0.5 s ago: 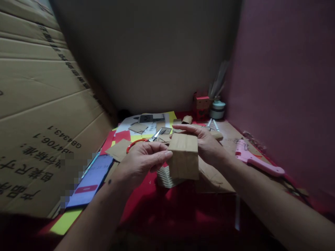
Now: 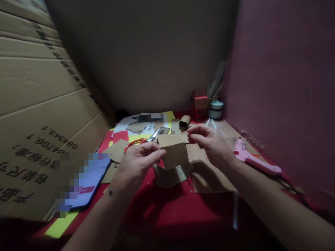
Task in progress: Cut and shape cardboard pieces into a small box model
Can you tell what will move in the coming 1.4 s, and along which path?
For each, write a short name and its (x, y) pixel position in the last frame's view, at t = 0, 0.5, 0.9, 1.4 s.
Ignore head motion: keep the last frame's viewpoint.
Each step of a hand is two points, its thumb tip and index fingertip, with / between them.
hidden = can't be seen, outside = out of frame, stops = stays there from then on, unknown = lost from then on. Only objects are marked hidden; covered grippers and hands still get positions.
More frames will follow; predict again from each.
folded brown cardboard piece: (174, 151) (168, 161) (165, 154) (184, 187)
left hand: (167, 151)/(162, 159) (163, 161)/(160, 165) (157, 145)/(159, 148) (169, 140)/(175, 139)
right hand: (191, 136)/(188, 132) (192, 166)/(182, 163) (192, 142)/(188, 133) (184, 178)/(187, 178)

